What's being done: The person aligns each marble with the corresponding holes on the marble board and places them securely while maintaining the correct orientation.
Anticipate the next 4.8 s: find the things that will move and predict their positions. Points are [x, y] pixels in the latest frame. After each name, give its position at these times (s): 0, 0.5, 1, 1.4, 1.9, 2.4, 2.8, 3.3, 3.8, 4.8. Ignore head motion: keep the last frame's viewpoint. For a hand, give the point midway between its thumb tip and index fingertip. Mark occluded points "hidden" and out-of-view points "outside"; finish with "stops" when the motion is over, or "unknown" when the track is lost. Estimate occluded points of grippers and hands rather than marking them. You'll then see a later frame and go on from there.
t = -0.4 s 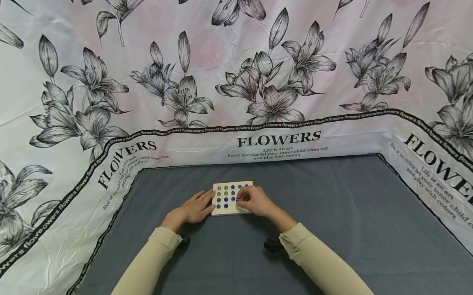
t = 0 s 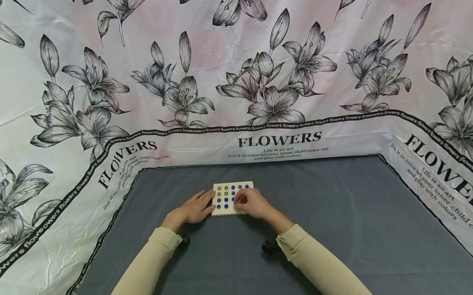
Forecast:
right hand: [238, 204] [237, 205] [240, 204] [253, 200] [266, 194] [267, 192] [264, 193] [264, 194] [265, 193] [254, 195]

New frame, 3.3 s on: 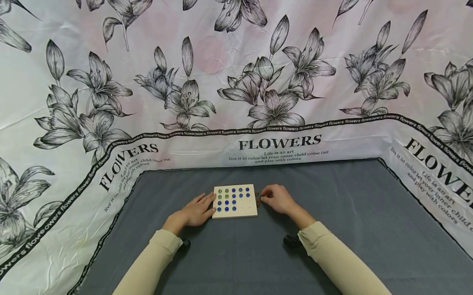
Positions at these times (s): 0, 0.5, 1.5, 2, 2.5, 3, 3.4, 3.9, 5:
amber marble: [261, 198] [261, 198] [253, 198] [246, 197] [242, 198] stops
right hand: [264, 197] [266, 196] [255, 198] [247, 199] [244, 199] [244, 199] [245, 202] [255, 199] [264, 196]

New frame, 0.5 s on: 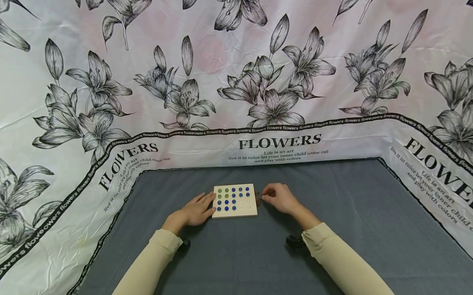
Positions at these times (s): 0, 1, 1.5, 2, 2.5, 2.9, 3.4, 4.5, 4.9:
amber marble: [261, 197] [253, 197] [246, 197] [242, 198] stops
right hand: [266, 195] [255, 197] [247, 199] [244, 199] [244, 199] [245, 202] [255, 199] [264, 195] [263, 196]

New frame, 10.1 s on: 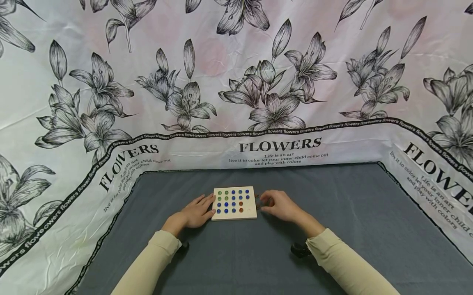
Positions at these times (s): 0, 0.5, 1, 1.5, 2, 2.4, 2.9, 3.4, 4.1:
amber marble: [258, 207] [258, 207] [258, 206] [259, 206] [260, 204] [256, 202] [252, 202] [248, 205] [250, 214]
right hand: [264, 204] [262, 206] [261, 208] [262, 207] [262, 204] [259, 202] [254, 203] [251, 205] [252, 212]

